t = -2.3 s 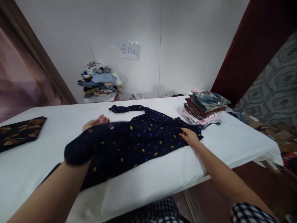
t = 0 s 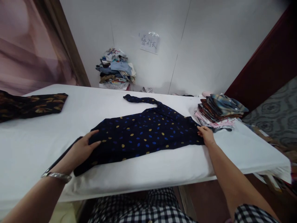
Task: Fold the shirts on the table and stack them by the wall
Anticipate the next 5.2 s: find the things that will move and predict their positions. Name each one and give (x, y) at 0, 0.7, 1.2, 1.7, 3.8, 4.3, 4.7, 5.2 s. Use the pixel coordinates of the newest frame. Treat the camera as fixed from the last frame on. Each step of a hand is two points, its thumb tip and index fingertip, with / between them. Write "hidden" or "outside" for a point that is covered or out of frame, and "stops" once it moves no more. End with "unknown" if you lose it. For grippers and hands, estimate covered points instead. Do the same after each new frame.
navy shirt with blue and yellow dots: (143, 132) (148, 129) (149, 127) (149, 127) (134, 130) (126, 142) (127, 142) (134, 139)
left hand: (100, 140)/(99, 132) (122, 138)/(120, 130) (129, 145)/(130, 140) (125, 128)/(122, 124) (109, 112)/(112, 112) (103, 133)/(110, 133) (99, 132)/(107, 132) (108, 122)/(108, 124)
right hand: (198, 126)/(200, 129) (182, 134)/(181, 127) (180, 134)/(180, 128) (185, 136)/(184, 131) (193, 92)/(190, 91) (202, 125)/(206, 118) (200, 135)/(206, 126) (178, 115)/(179, 112)

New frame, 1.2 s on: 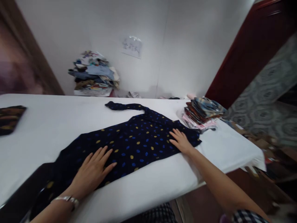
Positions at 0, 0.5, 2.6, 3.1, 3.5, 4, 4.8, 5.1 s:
navy shirt with blue and yellow dots: (132, 142) (132, 142) (115, 149) (98, 175) (102, 174) (115, 162) (118, 154) (116, 158)
left hand: (113, 165)/(114, 157) (107, 144)/(104, 139) (85, 127)/(90, 125) (77, 155)/(87, 154) (70, 154)/(82, 152) (84, 140)/(84, 141) (87, 137)/(87, 131) (97, 149)/(99, 147)
right hand: (171, 141)/(170, 134) (176, 142)/(174, 136) (178, 97)/(176, 96) (191, 129)/(193, 122) (190, 140)/(195, 129) (167, 121)/(168, 118) (170, 121)/(172, 117) (153, 132)/(151, 127)

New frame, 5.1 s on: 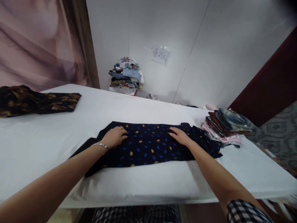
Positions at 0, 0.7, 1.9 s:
left hand: (127, 136)/(127, 135) (125, 144)/(126, 141) (140, 133)/(135, 129)
right hand: (172, 133)/(170, 128) (202, 138)/(200, 134) (187, 136)/(183, 135)

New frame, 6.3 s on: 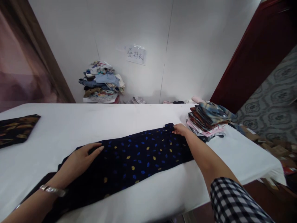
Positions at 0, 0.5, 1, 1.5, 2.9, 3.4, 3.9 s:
navy shirt with blue and yellow dots: (135, 157) (136, 160) (146, 157) (147, 155) (133, 159) (137, 156) (137, 157)
left hand: (104, 147)/(102, 147) (150, 141)/(150, 136) (169, 132)/(170, 132) (167, 128)/(166, 127) (136, 145)/(135, 139) (134, 147)/(137, 141) (134, 146)/(134, 139)
right hand: (171, 127)/(172, 127) (170, 127)/(173, 126) (176, 125)/(175, 121) (173, 118)/(172, 122) (173, 130)/(171, 128) (169, 127)/(171, 126) (179, 127)/(179, 128)

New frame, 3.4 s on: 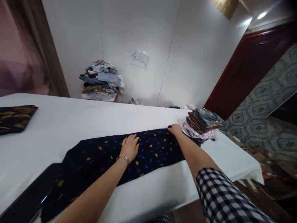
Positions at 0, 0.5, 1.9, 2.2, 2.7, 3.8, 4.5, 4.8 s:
navy shirt with blue and yellow dots: (137, 155) (136, 154) (138, 155) (139, 153) hidden (141, 150) (140, 151) (139, 148)
left hand: (137, 143)/(139, 138) (137, 143)/(137, 136) (136, 141)/(136, 142) (135, 139)/(134, 140) (137, 141)/(137, 142) (131, 141)/(131, 141) (131, 133)/(127, 132) (129, 131)/(127, 134)
right hand: (168, 128)/(170, 127) (178, 129)/(178, 130) (181, 127)/(182, 126) (184, 129)/(182, 126) unknown

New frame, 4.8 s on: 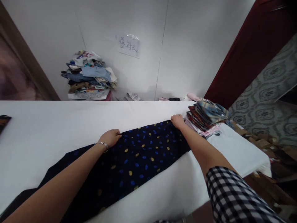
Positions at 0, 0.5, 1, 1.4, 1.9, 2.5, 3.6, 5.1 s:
navy shirt with blue and yellow dots: (131, 160) (134, 162) (134, 162) (134, 162) (138, 165) (140, 160) hidden (151, 154)
left hand: (121, 136)/(119, 139) (118, 142)/(118, 138) (96, 166)/(95, 156) (82, 183)/(82, 173) (52, 198)/(72, 176) (77, 169)/(67, 167) unknown
right hand: (172, 123)/(171, 123) (157, 137)/(155, 131) (159, 147)/(156, 140) (160, 147)/(158, 140) (161, 147)/(159, 141) (155, 159)/(151, 150) (164, 147)/(160, 143) (134, 148)/(132, 141)

